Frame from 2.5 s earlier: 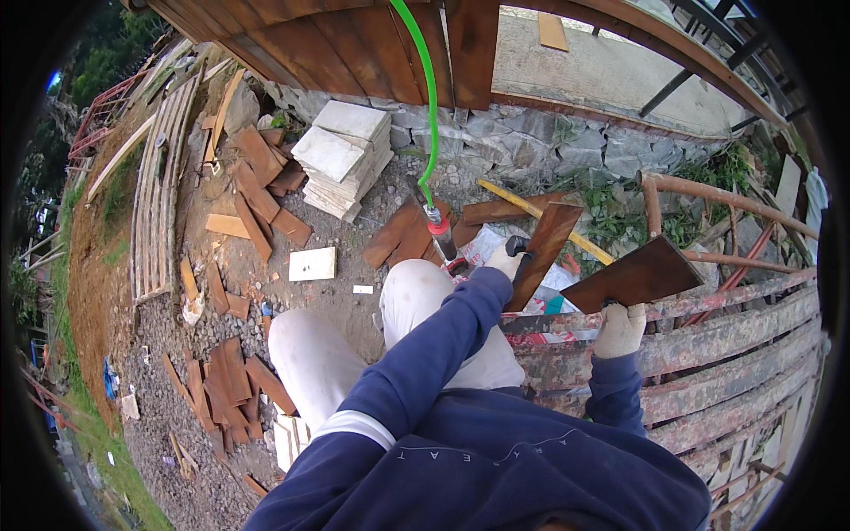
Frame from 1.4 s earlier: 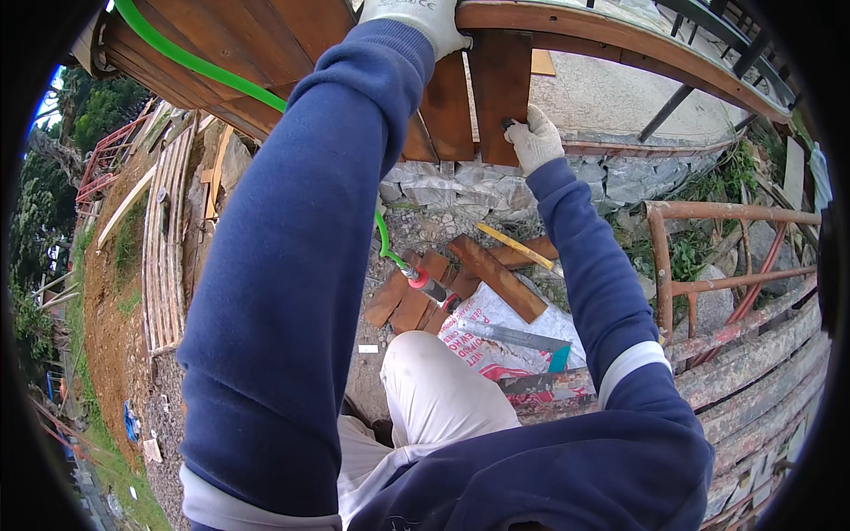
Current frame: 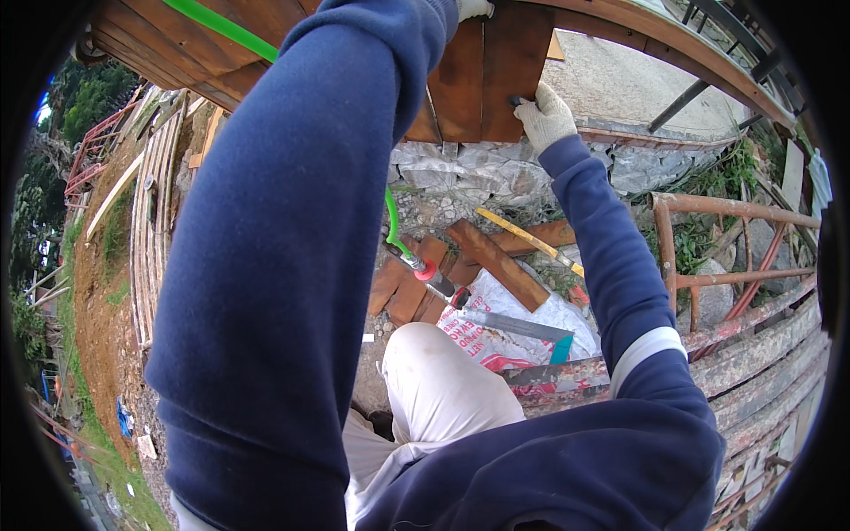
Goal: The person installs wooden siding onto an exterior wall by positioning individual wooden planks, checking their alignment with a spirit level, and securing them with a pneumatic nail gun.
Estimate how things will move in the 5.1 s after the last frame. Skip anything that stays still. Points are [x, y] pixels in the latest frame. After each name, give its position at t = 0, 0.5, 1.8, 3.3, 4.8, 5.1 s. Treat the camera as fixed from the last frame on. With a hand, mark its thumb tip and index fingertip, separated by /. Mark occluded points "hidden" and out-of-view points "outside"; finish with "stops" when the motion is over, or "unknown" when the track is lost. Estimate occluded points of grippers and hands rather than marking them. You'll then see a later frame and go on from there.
red and silver pneumatic nail gun with green hose: [442, 283] [442, 283] [442, 283] [402, 242] [494, 195] [483, 189]
right hand: [520, 108]/[513, 85] [515, 110]/[511, 89] [512, 116]/[532, 100] [409, 235]/[384, 244] [491, 194]/[477, 172] [480, 187]/[477, 165]

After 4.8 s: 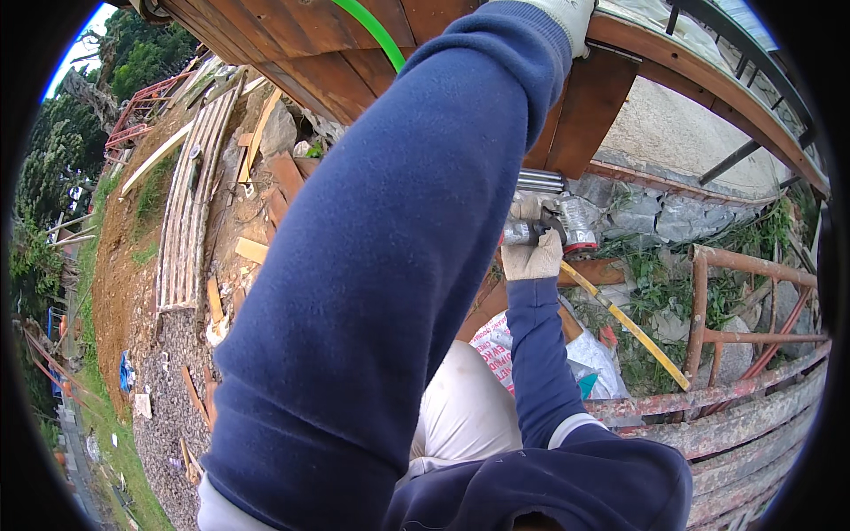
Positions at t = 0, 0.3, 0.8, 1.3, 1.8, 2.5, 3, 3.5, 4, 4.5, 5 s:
wide dark brown wooden plank: [590, 112] [590, 112] [603, 112] [616, 117] [618, 110] [612, 116] [606, 113] [604, 108] [599, 106] [587, 109] [587, 109]
red and silver pneumatic nail gun with green hose: [549, 226] [540, 218] [536, 217] [534, 221] [541, 227] [521, 287] [556, 236] [559, 227] [613, 218] [619, 155] [618, 146]
left hand: [580, 43]/[578, 1] [578, 43]/[577, 1] [581, 47]/[575, 2] [575, 46]/outside [574, 47]/outside [577, 47]/[565, 4] [573, 45]/[563, 1] [569, 47]/outside [561, 43]/outside [575, 48]/[568, 2] [581, 60]/[592, 1]
right hand: [546, 224]/[536, 201] [537, 216]/[536, 194] [537, 216]/[534, 197] [526, 224]/[527, 197] [532, 230]/[530, 202] [523, 286]/[518, 261] [558, 236]/[554, 212] [557, 229]/[556, 201] [560, 240]/[576, 207] [566, 184]/[577, 168] [561, 177]/[572, 147]

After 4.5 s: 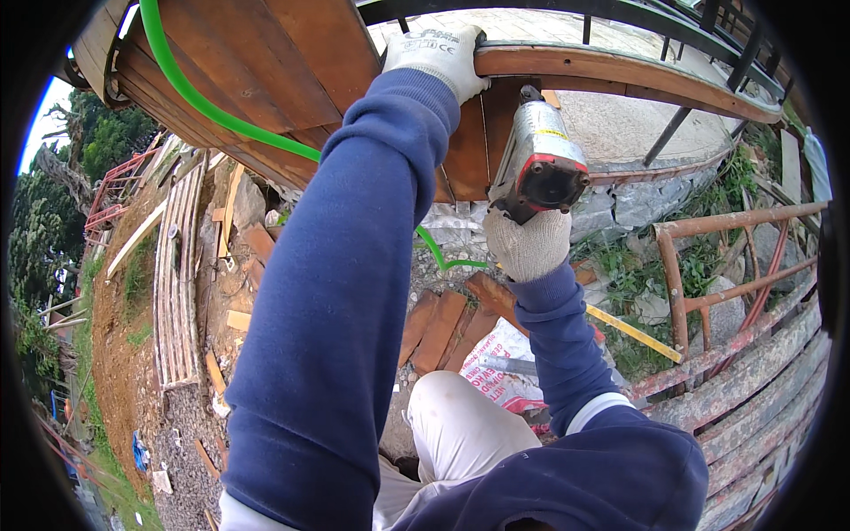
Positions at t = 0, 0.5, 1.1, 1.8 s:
red and silver pneumatic nail gun with green hose: [537, 170] [533, 161] [534, 157] [468, 325]
left hand: [482, 80]/[469, 37] [481, 95]/[480, 35] [414, 392]/[410, 370] [424, 396]/[411, 361]
right hand: [498, 209]/[505, 191] [490, 204]/[496, 174] [492, 202]/[499, 165] [484, 321]/[461, 342]

